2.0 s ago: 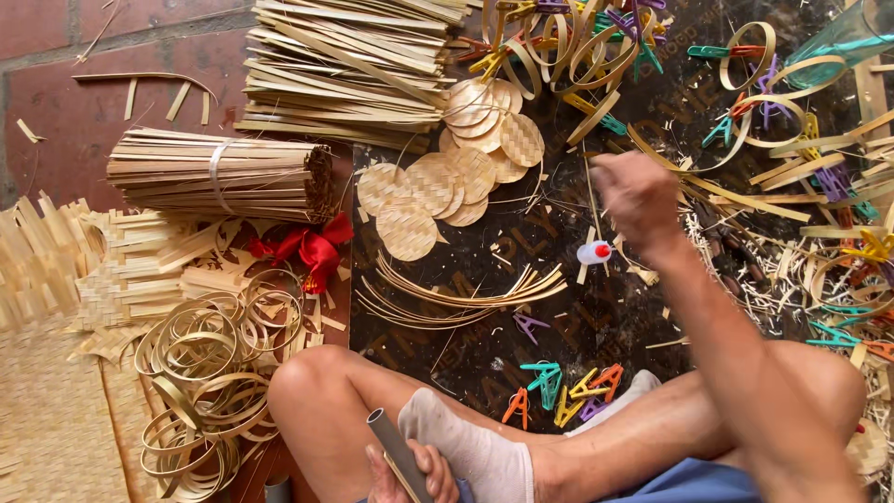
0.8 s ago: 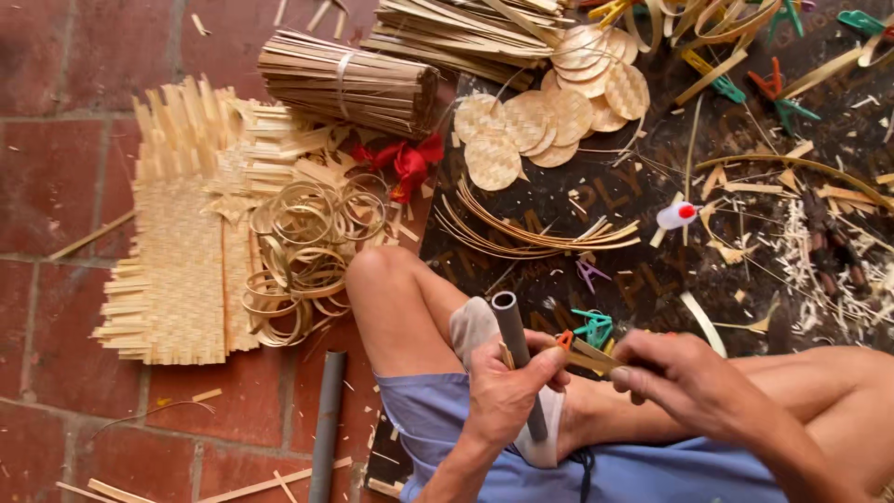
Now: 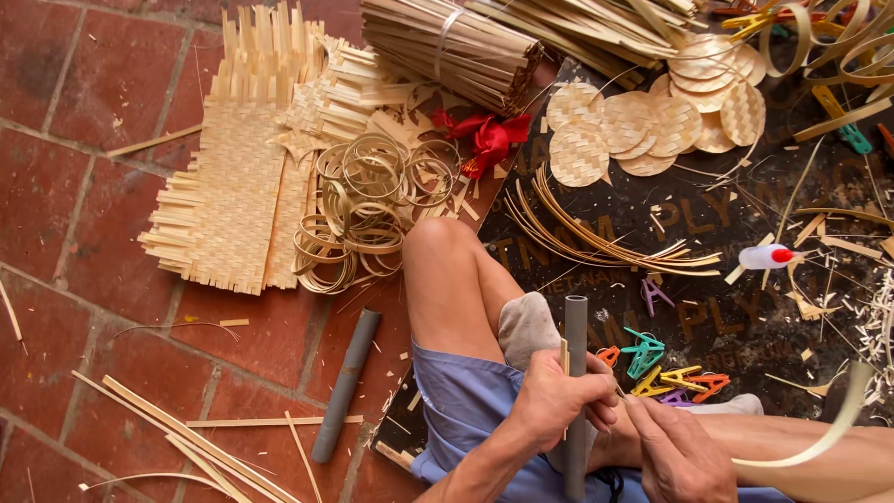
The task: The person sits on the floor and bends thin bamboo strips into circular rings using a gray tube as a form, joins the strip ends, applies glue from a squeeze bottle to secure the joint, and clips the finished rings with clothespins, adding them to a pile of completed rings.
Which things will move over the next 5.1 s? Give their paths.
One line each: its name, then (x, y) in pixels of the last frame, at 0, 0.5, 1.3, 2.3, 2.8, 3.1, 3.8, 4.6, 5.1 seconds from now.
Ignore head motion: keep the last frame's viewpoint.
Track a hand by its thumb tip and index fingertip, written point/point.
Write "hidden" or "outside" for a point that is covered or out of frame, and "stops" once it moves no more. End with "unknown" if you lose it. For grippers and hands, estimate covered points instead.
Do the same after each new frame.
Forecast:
thin gray tube: (576, 391) (576, 404) (609, 369) (562, 409) (579, 498) (559, 472) (495, 419) (536, 412) (562, 423)
thin bamboo strip: (768, 462) (791, 502) (762, 377) (768, 492) (674, 401) (682, 405) (673, 420) (836, 407) outside
left hand: (611, 383)/(611, 381) (615, 394)/(616, 393) (598, 402)/(607, 359) (560, 419)/(571, 394) (566, 461)/outside (543, 440)/(590, 461) (540, 423)/(541, 407) (532, 381)/(556, 364) (564, 393)/(588, 386)
right hand: (647, 427)/(637, 397) (658, 445)/(648, 413) (692, 415)/(685, 379) (591, 459)/(601, 430) outside/(624, 478) outside/(627, 492) (694, 475)/(702, 464) (846, 439)/(819, 400) (777, 360)/(783, 366)

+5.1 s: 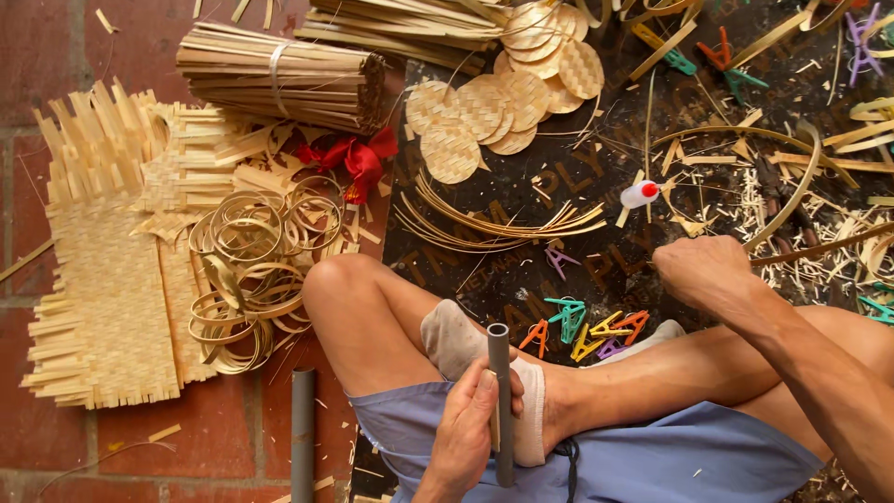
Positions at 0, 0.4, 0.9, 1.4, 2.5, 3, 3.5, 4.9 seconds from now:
thin gray tube: (500, 402) (499, 383) (507, 382) (504, 408) outside (479, 380) (429, 359) (528, 339)
thin bamboo strip: (796, 196) (673, 297) (659, 318) (654, 371) (581, 347) (629, 343) (546, 184) (544, 188)
thin bamboo strip: (747, 131) (747, 131) (747, 131) (747, 131) (747, 131) (747, 131) (747, 131) (665, 346)
left hand: (492, 374)/(516, 358) (536, 382)/(539, 359) (534, 411)/(524, 373) (516, 422)/(513, 374) (520, 465)/outside (441, 355)/(497, 359) (396, 339)/(450, 342) (527, 370)/(533, 322)
right hand: (675, 271)/(682, 274) (594, 391)/(567, 357) (568, 398)/(548, 364) (548, 420)/(525, 389) (565, 502)/(574, 459) (537, 459)/(555, 437) (433, 180)/(445, 172) (600, 360)/(592, 330)

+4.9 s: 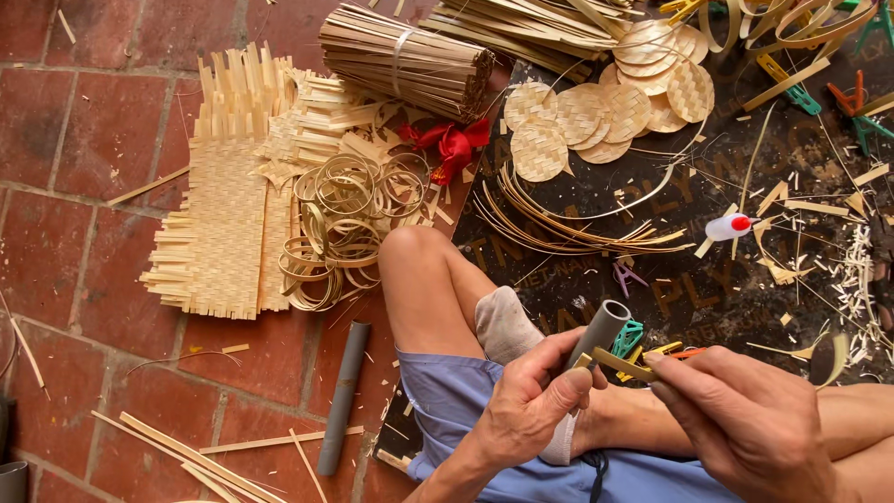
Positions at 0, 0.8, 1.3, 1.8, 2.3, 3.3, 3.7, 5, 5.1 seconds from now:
thin gray tube: (590, 349) (576, 458) (568, 419) (523, 396) (544, 360) (551, 434) (563, 488) (382, 376) (379, 369)
thin bamboo strip: (740, 391) (674, 479) (655, 452) (691, 427) (659, 412) (637, 452) (610, 334) hidden hidden
left hand: (584, 377)/(596, 335) (553, 435)/(585, 483) (560, 404)/(574, 438) (515, 387)/(541, 377) (543, 384)/(556, 339) (534, 408)/(570, 449) (572, 454)/outside (392, 380)/(372, 363) (384, 367)/(365, 352)
right hand: (662, 388)/(660, 355) (638, 492)/(665, 474) (665, 478)/(701, 429) (862, 371)/(816, 337) (635, 412)/(632, 380) (626, 468)/(638, 448) (599, 468)/(596, 443) (553, 233)/(552, 208) (562, 242)/(565, 214)

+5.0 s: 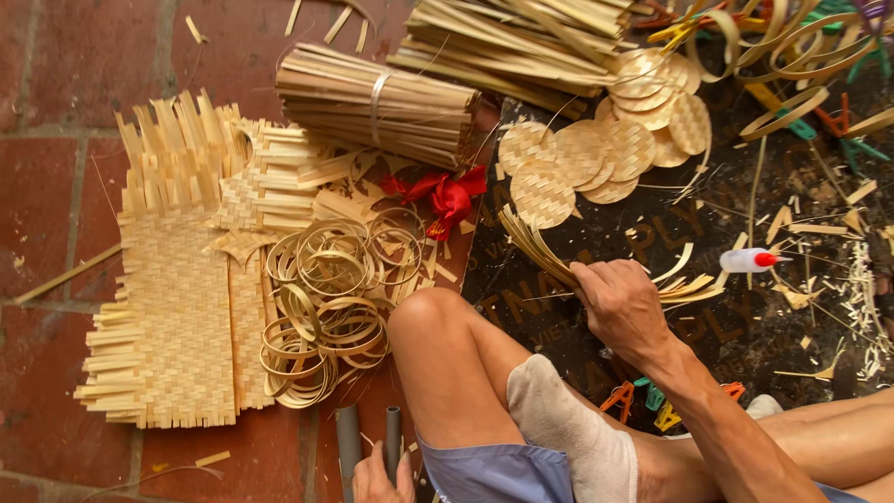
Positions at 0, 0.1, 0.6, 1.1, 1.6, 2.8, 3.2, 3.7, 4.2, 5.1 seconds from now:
thin gray tube: (393, 450) (390, 445) hidden hidden hidden (421, 497) stops
bunch of curved bamboo strips: (594, 284) (607, 287) (723, 394) (721, 319) (712, 312) (689, 279) stops
thin bamboo strip: hidden hidden hidden hidden hidden (720, 336) (726, 379) (687, 331) (798, 395) (706, 475)
left hand: (404, 452)/(378, 437) (396, 443)/(372, 430) (666, 402)/(680, 384) (673, 330)/(686, 316) (666, 324)/(673, 317) (632, 322)/(636, 315) (587, 348)/(600, 344) (553, 367)/(564, 357) (562, 399)/(577, 390) (506, 465)/(520, 453)
right hand: (575, 285)/(572, 260) (596, 300)/(597, 272) (739, 411)/(731, 371) (722, 408)/(693, 373) (726, 388)/(703, 370) (757, 311)/(754, 314) (780, 394)/(775, 364) outside (765, 424)/(761, 394) (836, 419)/(808, 423)

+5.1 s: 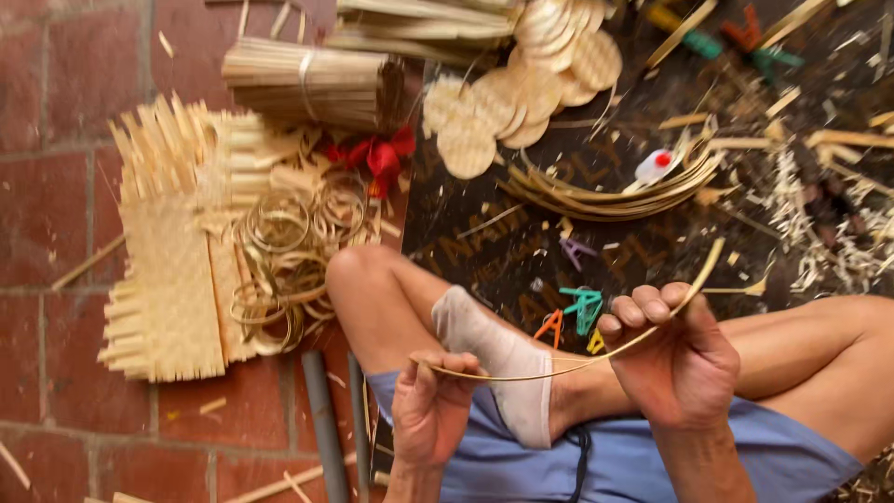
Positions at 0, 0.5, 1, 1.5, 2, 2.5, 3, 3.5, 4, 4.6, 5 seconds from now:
thin bamboo strip: (587, 363) (526, 412) (527, 408) (533, 404) (536, 397) (549, 390) (551, 393) (528, 385) (513, 381) (500, 360) (507, 357)
white glue bottle with red cap: (655, 166) (655, 166) (655, 166) (655, 166) (655, 166) (655, 166) (655, 166) (655, 166) (655, 166) (619, 335) (586, 375)
left hand: (421, 374)/(435, 363) (497, 433)/(504, 419) (513, 432)/(515, 426) (521, 423)/(519, 417) (520, 420)/(508, 407) (540, 442)/(530, 413) (560, 461)/(555, 437) (532, 437)/(519, 408) (525, 426)/(526, 413) (513, 401)/(513, 381) (523, 395)/(522, 377)
right hand: (700, 299)/(671, 304) (557, 421)/(553, 414) (548, 421)/(552, 413) (550, 417)/(547, 399) (567, 406)/(572, 382) (578, 428)/(571, 428) (584, 436)/(583, 446) (546, 435)/(547, 432) (659, 193)/(683, 178) (604, 352)/(609, 306) (586, 392)/(572, 349)

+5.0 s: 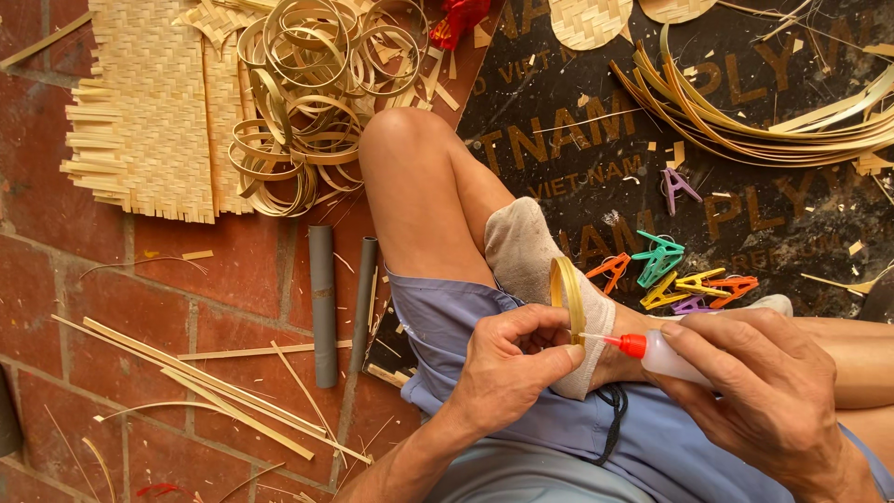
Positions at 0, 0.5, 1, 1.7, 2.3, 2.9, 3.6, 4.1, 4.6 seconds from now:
thin bamboo strip: (567, 303) (566, 303) (563, 305) (554, 321) (556, 296) (561, 301) (576, 301) (566, 297) (547, 293)
white glue bottle with red cap: (670, 354) (661, 358) (712, 331) (841, 208) stops
purple clothespin: (677, 187) (677, 187) (677, 187) (677, 187) (656, 231) (577, 352) (579, 361) (581, 353) (571, 345)
teal clothespin: (659, 261) (659, 261) (659, 261) (659, 261) (659, 261) (659, 261) (650, 262) (566, 287) (541, 289)
left hand: (578, 351)/(578, 329) (577, 354)/(581, 318) (571, 355)/(576, 322) (555, 364)/(563, 333) (544, 342)/(554, 316) (546, 349)/(563, 327) (545, 344)/(574, 317) (548, 334)/(571, 211) (541, 329)/(560, 200)
right hand: (661, 370)/(674, 324) (672, 375)/(669, 336) (697, 353)/(719, 292) (822, 234)/outside (661, 255)/(661, 223) (594, 377)/(576, 334) (643, 262)/(655, 247) (570, 286)/(559, 244) (544, 299)/(532, 242)

